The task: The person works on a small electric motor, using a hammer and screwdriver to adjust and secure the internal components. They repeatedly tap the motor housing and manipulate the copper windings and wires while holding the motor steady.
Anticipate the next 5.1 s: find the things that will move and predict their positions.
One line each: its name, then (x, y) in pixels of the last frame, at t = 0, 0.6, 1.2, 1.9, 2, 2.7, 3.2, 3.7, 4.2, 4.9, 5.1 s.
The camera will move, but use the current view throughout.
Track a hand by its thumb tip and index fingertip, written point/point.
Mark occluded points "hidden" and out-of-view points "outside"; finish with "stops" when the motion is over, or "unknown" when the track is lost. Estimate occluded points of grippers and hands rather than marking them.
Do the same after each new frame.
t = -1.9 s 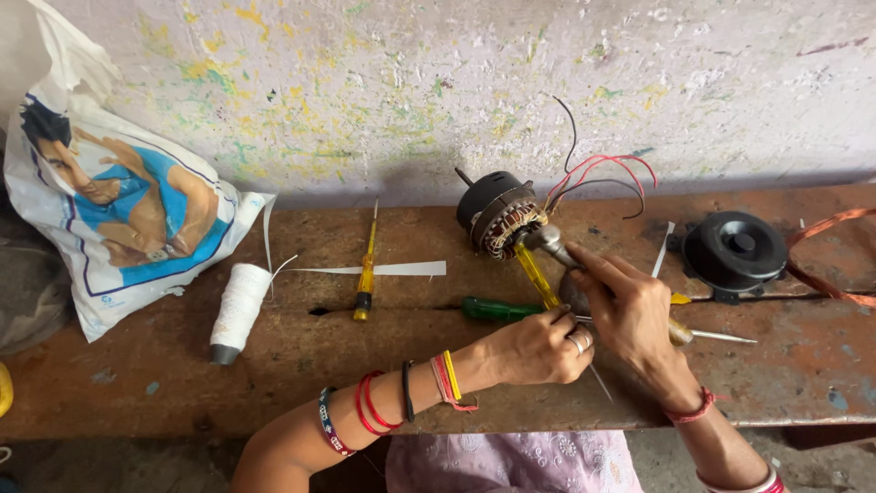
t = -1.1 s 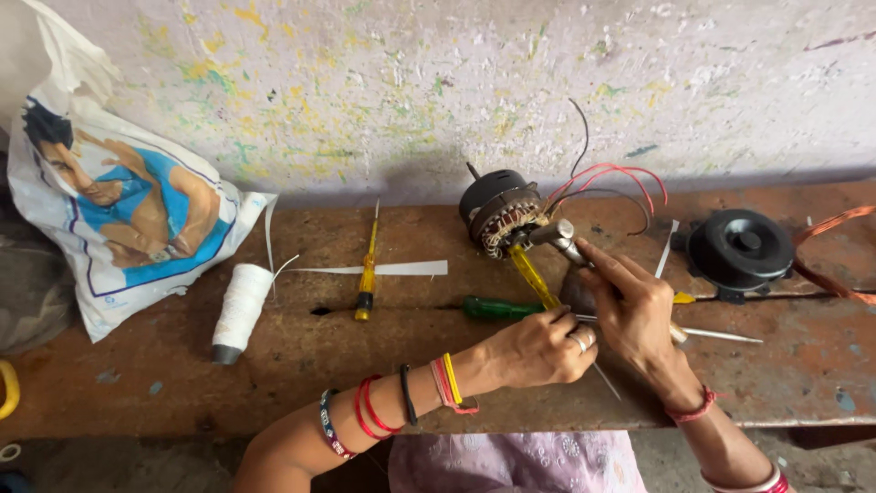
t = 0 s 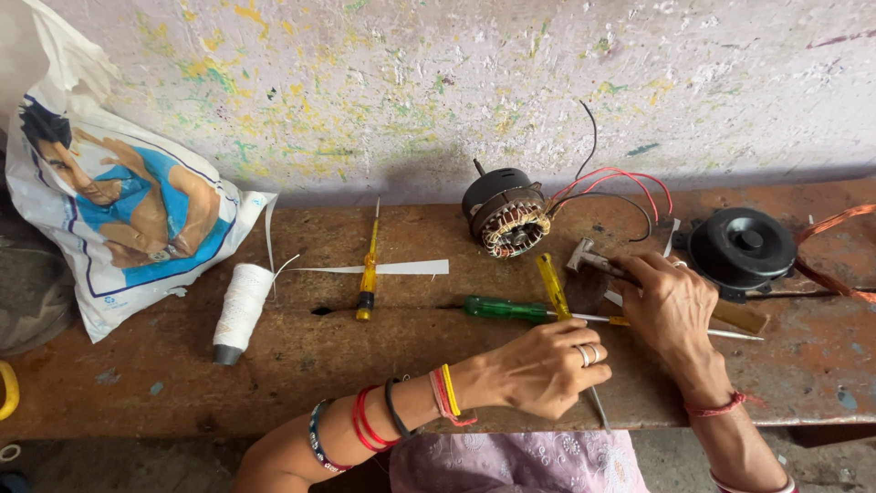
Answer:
hammer with wooden handle: (657, 285) (666, 292) (663, 288) (664, 290) (663, 291) (675, 298) stops
left hand: (583, 381)/(593, 373) (564, 402)/(567, 390) (541, 439)/(544, 428) (558, 400)/(560, 390) (561, 384)/(566, 375) (542, 197)/(538, 176) (543, 197)/(539, 185) (540, 192)/(535, 182) (543, 194)/(537, 182) stops
right hand: (628, 281)/(618, 259) (611, 282)/(616, 264) (610, 285)/(612, 261) (611, 289)/(613, 263) (610, 289)/(612, 263) (518, 247)/(540, 248) (513, 245)/(532, 246) (521, 253)/(527, 238) (526, 253)/(531, 246) (527, 252)/(534, 256) (534, 261)/(541, 264)

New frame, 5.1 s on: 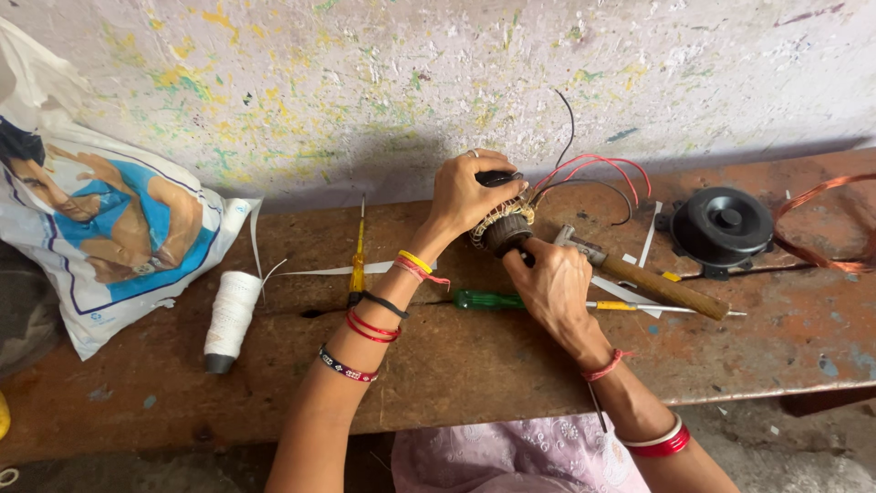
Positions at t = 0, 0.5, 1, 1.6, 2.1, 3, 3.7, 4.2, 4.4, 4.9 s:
metal rotor with shaft: (508, 234) (534, 248) (603, 286) (636, 221) (637, 227) (634, 235) stops
left hand: (521, 187)/(511, 173) (521, 186)/(513, 175) (522, 187)/(513, 175) (522, 186)/(513, 173) (522, 187)/(513, 174) (521, 183)/(506, 178) (506, 172)/(492, 176) (469, 253)/(495, 175) (471, 250)/(495, 167) (467, 246)/(496, 169)
right hand: (514, 251)/(521, 253) (544, 267)/(560, 278) (628, 308)/(627, 306) (644, 237)/(660, 250) (645, 246)/(662, 234) (694, 216)/(692, 218) (555, 246)/(571, 203) (497, 254)/(515, 178) (489, 253)/(513, 175) (482, 249)/(508, 173)

